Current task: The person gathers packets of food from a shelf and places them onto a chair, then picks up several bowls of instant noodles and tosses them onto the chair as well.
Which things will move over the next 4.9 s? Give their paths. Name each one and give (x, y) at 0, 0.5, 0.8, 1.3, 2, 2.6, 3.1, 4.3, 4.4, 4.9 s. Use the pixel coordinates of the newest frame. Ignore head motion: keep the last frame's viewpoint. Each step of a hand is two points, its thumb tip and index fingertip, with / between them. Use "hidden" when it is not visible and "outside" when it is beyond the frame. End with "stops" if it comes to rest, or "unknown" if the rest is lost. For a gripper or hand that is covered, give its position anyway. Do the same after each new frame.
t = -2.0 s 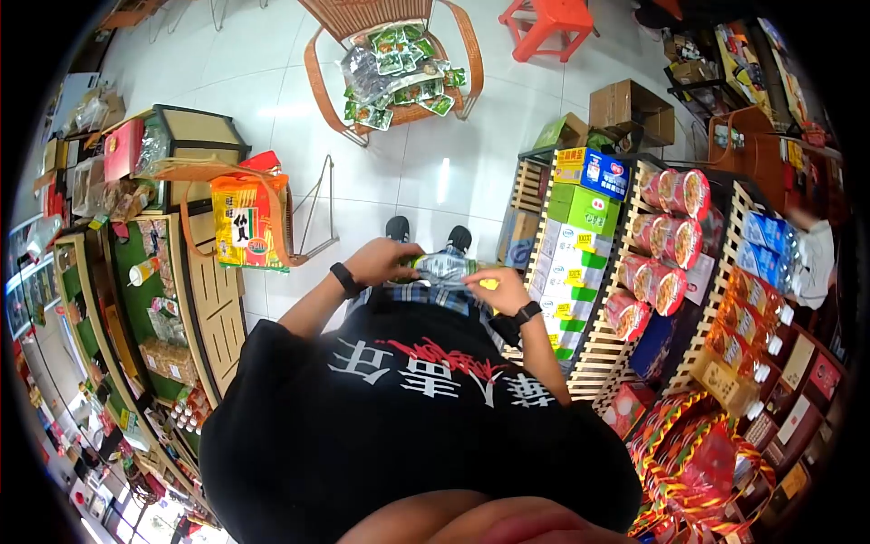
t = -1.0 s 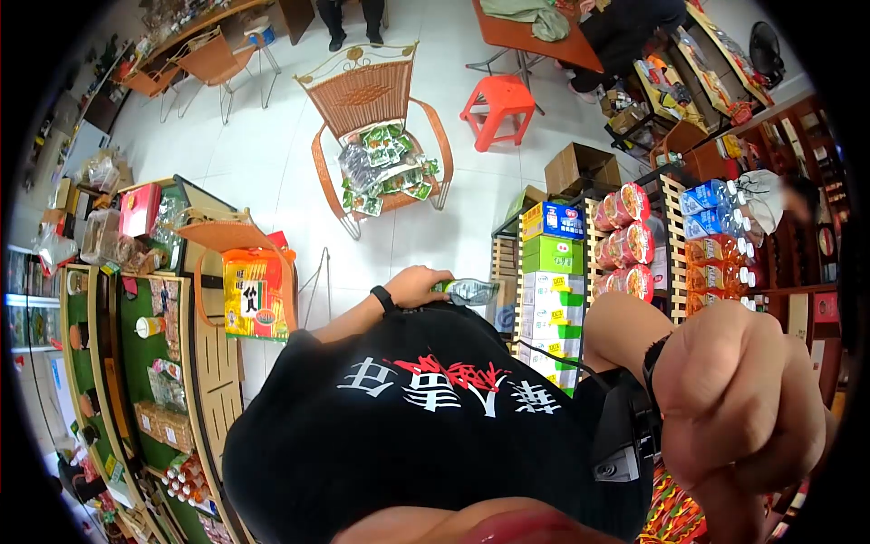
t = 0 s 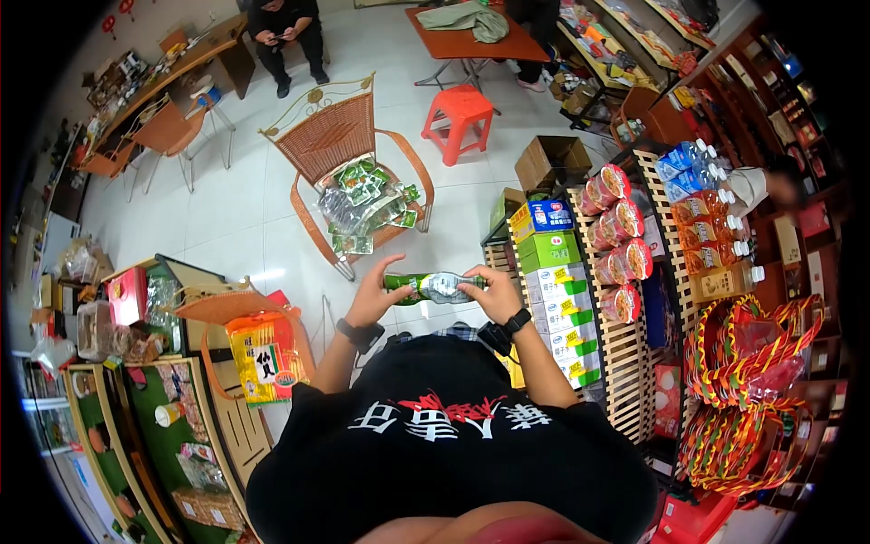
green and silver food packet: (435, 287) (437, 254) (415, 209) (368, 191) (355, 185) (355, 194) (354, 196) (376, 192) (391, 197) (401, 171)
left hand: (412, 282)/(414, 271) (412, 252)/(413, 252) (396, 215)/(395, 215) (361, 195)/(358, 196) (353, 188)/(340, 190) (352, 197)/(336, 200) (351, 200)/(347, 202) (373, 198)/(368, 194) (384, 203)/(380, 198) (384, 208)/(387, 203)
right hand: (462, 283)/(465, 275) (459, 256)/(460, 255) (435, 202)/(440, 205) (417, 203)/(418, 197) (402, 202)/(406, 186) (403, 200)/(409, 188) (406, 230)/(417, 241) (395, 199)/(395, 199) (389, 197)/(389, 197) (404, 176)/(407, 172)

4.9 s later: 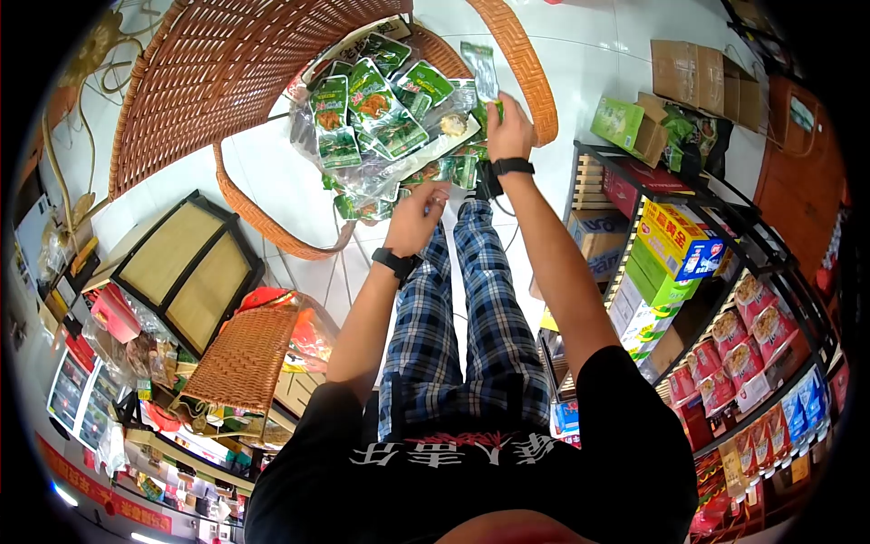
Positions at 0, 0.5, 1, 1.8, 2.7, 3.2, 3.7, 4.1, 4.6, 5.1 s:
green and silver food packet: (483, 79) (449, 68) (450, 68) hidden hidden hidden hidden hidden hidden hidden
left hand: (440, 198)/(446, 180) (429, 221)/(439, 207) (430, 227)/(434, 215) (387, 323)/(391, 307) (393, 316)/(406, 302) (400, 365)/(397, 356) (522, 386)/(529, 377) (585, 448)/(590, 444) (653, 445)/(654, 444) (703, 428)/(716, 420)
right hand: (492, 101)/(498, 90) (464, 78)/(466, 60) (484, 90)/(497, 78) (535, 248)/(534, 241) (516, 376)/(513, 371) (518, 394)/(516, 389) (485, 418)/(484, 414) (469, 416)/(468, 409) (517, 413)/(515, 407) (607, 420)/(609, 413)

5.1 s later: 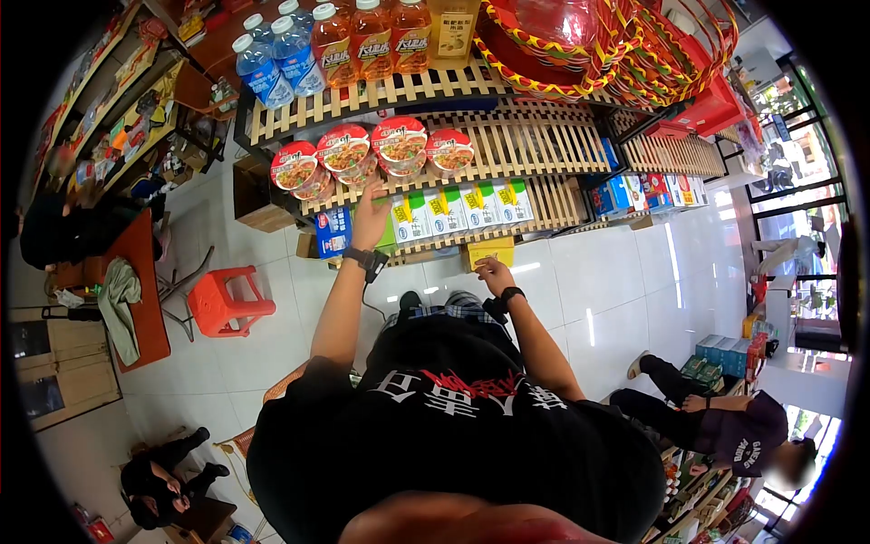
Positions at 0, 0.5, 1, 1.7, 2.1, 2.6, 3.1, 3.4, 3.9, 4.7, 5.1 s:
red instant noodle bowl: (400, 141) (398, 143) (403, 144) (436, 218) (415, 280) (367, 361) (315, 423) (312, 444) (335, 431) (350, 394) (325, 417)
left hand: (390, 199)/(382, 180) (382, 148)/(376, 149) (393, 156)/(387, 148) (425, 233)/(400, 203) (416, 304)/(378, 287) (367, 379)/(340, 377) (322, 441)/(300, 440) (317, 458)/(305, 458) (338, 444)/(334, 450) (357, 403)/(355, 408) (336, 425)/(329, 434)
right hand: (480, 265)/(477, 261) (439, 175)/(442, 160) (416, 156)/(423, 144) (459, 223)/(456, 214) (433, 270)/(432, 268) (380, 345)/(395, 337) (321, 403)/(335, 394) (311, 429)/(318, 418) (331, 421)/(324, 413) (345, 390)/(336, 384) (317, 409)/(310, 406)

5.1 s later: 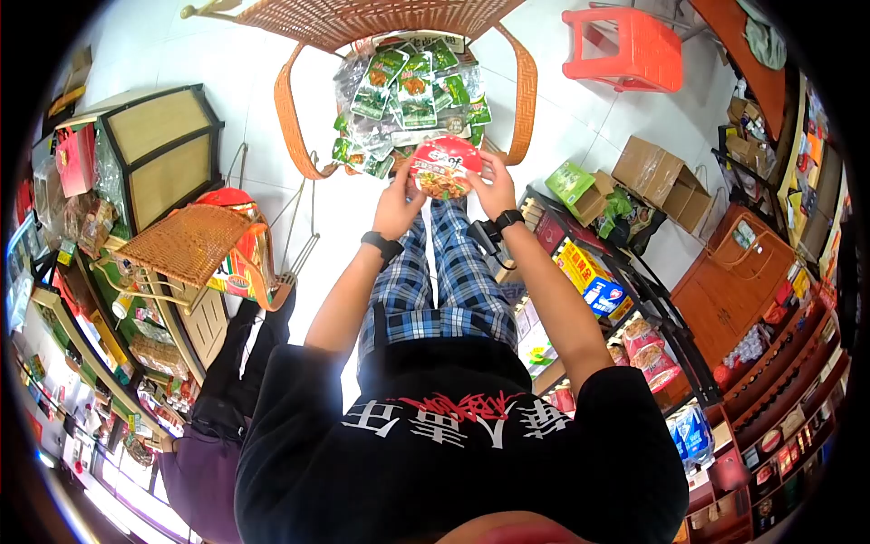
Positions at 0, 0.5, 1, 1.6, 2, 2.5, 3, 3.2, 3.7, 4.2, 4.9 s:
red instant noodle bowl: (446, 167) (421, 83) (419, 81) (409, 77) stops
left hand: (425, 188)/(411, 151) (402, 95)/(387, 77) (394, 93)/(383, 73) (384, 81)/(362, 72) (368, 127)/(368, 123) (375, 211)/(377, 200) (486, 347)/(489, 343) (488, 380)/(491, 376) (545, 411)/(549, 407) (567, 415)/(576, 413) (554, 409)/(572, 408)
right hand: (467, 167)/(477, 149) (438, 82)/(455, 60) (444, 83)/(454, 63) (488, 120)/(496, 108) (554, 312)/(560, 303) outside outside outside (541, 475)/(551, 474) (567, 419)/(575, 424) (563, 423)/(569, 432)

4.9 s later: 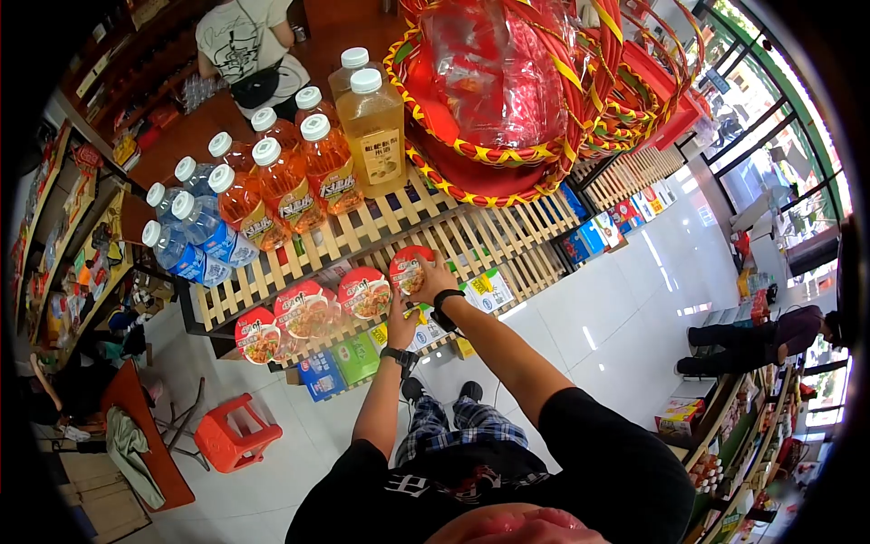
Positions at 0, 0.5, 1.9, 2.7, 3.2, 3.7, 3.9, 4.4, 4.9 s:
red instant noodle bowl: (413, 271) (477, 348) outside outside outside outside outside outside outside
left hand: (417, 308)/(397, 284) (463, 386)/(440, 343) outside outside outside outside outside outside outside
right hand: (411, 297)/(418, 251) (485, 378)/(492, 328) outside outside outside outside outside outside outside

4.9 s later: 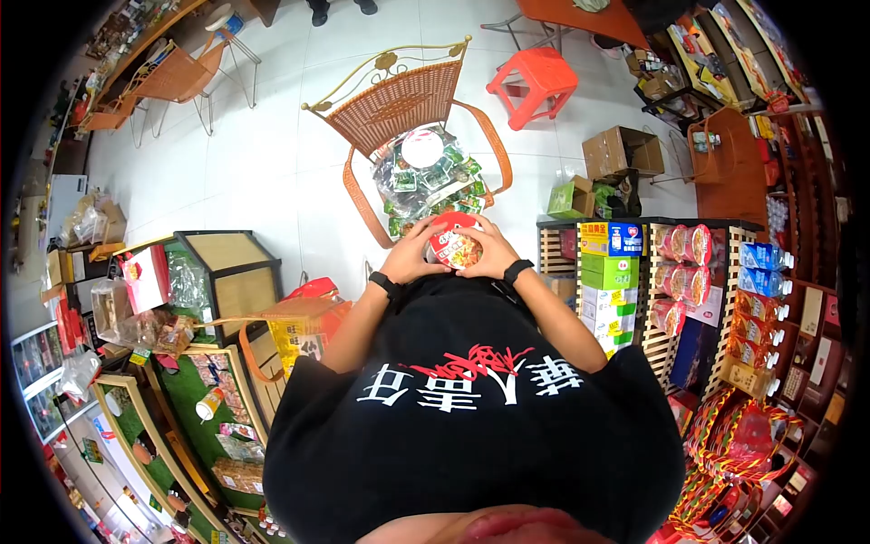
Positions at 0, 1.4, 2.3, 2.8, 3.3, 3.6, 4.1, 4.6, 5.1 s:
red instant noodle bowl: (455, 241) (441, 234) (422, 228) (404, 225) stops
left hand: (447, 268)/(446, 222) (428, 251)/(421, 233) (418, 241)/(413, 232) (402, 238)/(397, 232) (392, 235)/(389, 231) (390, 243)/(387, 239) (389, 263)/(391, 261) (414, 256)/(415, 255) (482, 298)/(485, 297)
right hand: (464, 271)/(456, 228) (447, 258)/(436, 219) (430, 238)/(410, 218) (414, 231)/(395, 214) (402, 232)/(387, 209) (402, 211)/(397, 197) (507, 234)/(507, 229) (524, 338)/(526, 336) (537, 399)/(535, 396)

